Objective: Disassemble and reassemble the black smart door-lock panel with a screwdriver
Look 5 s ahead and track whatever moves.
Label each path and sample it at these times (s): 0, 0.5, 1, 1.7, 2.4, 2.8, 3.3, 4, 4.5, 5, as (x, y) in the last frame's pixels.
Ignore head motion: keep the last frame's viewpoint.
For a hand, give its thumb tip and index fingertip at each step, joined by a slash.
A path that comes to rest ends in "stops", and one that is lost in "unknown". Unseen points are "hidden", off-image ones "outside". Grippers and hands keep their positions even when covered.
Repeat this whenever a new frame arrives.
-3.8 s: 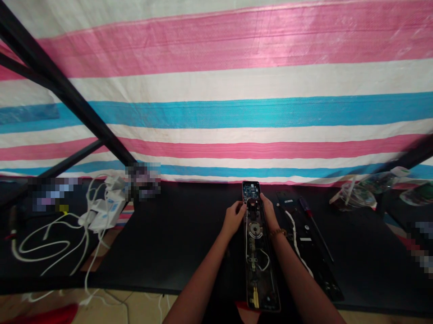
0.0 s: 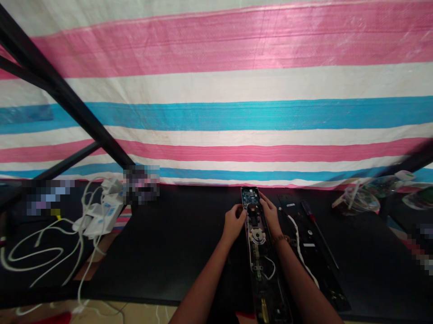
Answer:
left hand: (245, 210)/(246, 208) (244, 209)/(242, 200) (246, 210)/(247, 208) (249, 213)/(249, 222) (249, 215)/(249, 227) (248, 210)/(247, 219) (245, 208)/(238, 198) (245, 208)/(241, 201) (232, 198)/(236, 200) (222, 239)/(221, 235)
right hand: (260, 199)/(258, 193) (258, 199)/(255, 196) (260, 199)/(256, 200) (263, 200)/(258, 204) unknown

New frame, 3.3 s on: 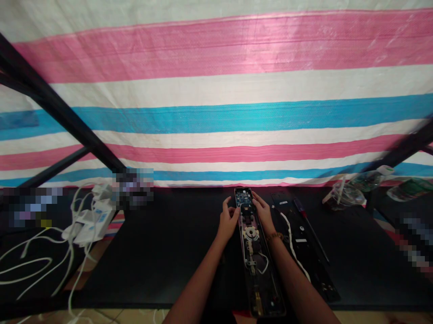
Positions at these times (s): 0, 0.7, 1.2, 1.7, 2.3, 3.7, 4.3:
left hand: (238, 208)/(232, 198) (238, 207)/(235, 201) (225, 198)/(229, 200) (216, 240)/(215, 235) (233, 226)/(232, 222) (245, 234)/(244, 225) (243, 225)/(247, 215)
right hand: (253, 199)/(251, 192) (251, 198)/(249, 193) (253, 197)/(252, 190) (256, 201)/(254, 192) (256, 222)/(252, 221) (246, 223)/(241, 224) (250, 215)/(247, 216)

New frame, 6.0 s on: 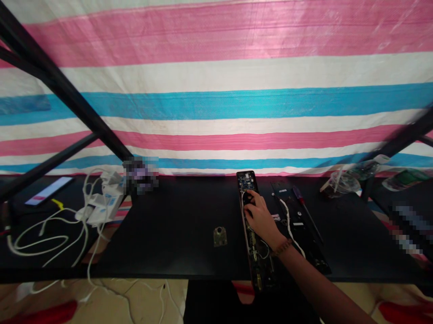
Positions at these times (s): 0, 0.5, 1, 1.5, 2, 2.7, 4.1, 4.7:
right hand: (247, 210)/(244, 214) (247, 210)/(243, 214) (247, 209)/(244, 213) (247, 208)/(243, 207) (247, 207)/(244, 199) (248, 190)/(246, 191) (244, 190)/(240, 189) (242, 190)/(241, 193)

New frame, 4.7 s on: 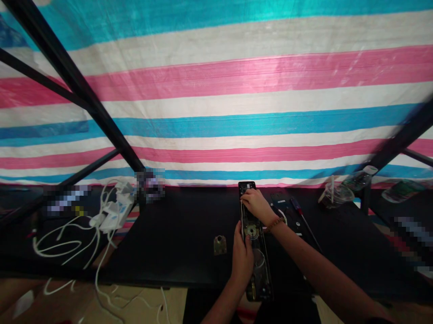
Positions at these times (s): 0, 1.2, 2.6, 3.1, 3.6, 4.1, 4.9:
small brass-coloured metal plate: (220, 245) (220, 245) (224, 239) (223, 240) (225, 239) (238, 231) (255, 228)
white connector cable: (285, 219) (285, 219) (285, 219) (285, 219) (285, 219) (285, 219) (306, 224)
left hand: (246, 234)/(241, 222) (246, 235)/(242, 223) (226, 236)/(223, 229) (223, 240)/(219, 233) (223, 237)/(221, 232) (235, 229)/(233, 223) (252, 228)/(251, 222)
right hand: (241, 199)/(240, 202) (242, 200)/(239, 202) (285, 228)/(283, 224) (270, 221)/(265, 216) (249, 228)/(246, 225) (249, 228)/(247, 225) (288, 221)/(284, 218)

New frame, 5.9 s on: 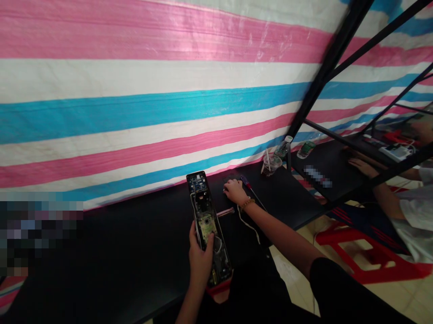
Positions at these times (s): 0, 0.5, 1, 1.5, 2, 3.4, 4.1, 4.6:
white connector cable: (242, 219) (233, 213) (231, 220) (232, 222) (225, 216) (207, 227) (199, 218) (201, 207)
left hand: (209, 232)/(195, 222) (209, 233)/(195, 222) (207, 235)/(196, 223) (208, 237)/(196, 224) (201, 236)/(194, 226) (201, 247)/(201, 237) (195, 211)/(195, 201) (195, 209)/(193, 200)
right hand: (224, 191)/(224, 191) (205, 188)/(203, 191) (205, 190)/(205, 193) (206, 192)/(203, 193) (215, 206)/(213, 199) (269, 234)/(267, 235) (255, 246)/(256, 232) (263, 283)/(261, 246)

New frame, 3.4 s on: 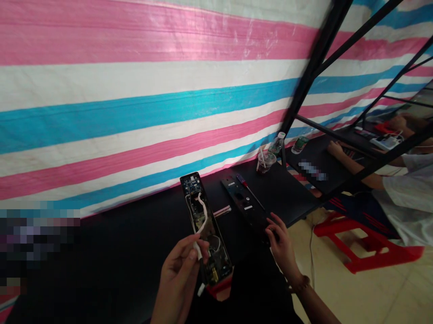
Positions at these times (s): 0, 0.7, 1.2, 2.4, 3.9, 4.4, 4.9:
black metal back plate: (248, 207) (248, 221) (238, 221) (209, 226) (198, 224) stops
white connector cable: (202, 229) (191, 221) (193, 209) (191, 226) (214, 235) stops
left hand: (196, 249)/(197, 239) (186, 213)/(187, 203) (188, 211)/(186, 203) (196, 227)/(202, 217) (204, 226)/(191, 216) (199, 226)/(191, 217) (200, 229)/(189, 220)
right hand: (266, 230)/(264, 232) (252, 243)/(252, 229) (259, 279)/(256, 242) (241, 289)/(237, 250) (218, 266)/(214, 243) (222, 270)/(214, 268) (222, 270)/(215, 269)

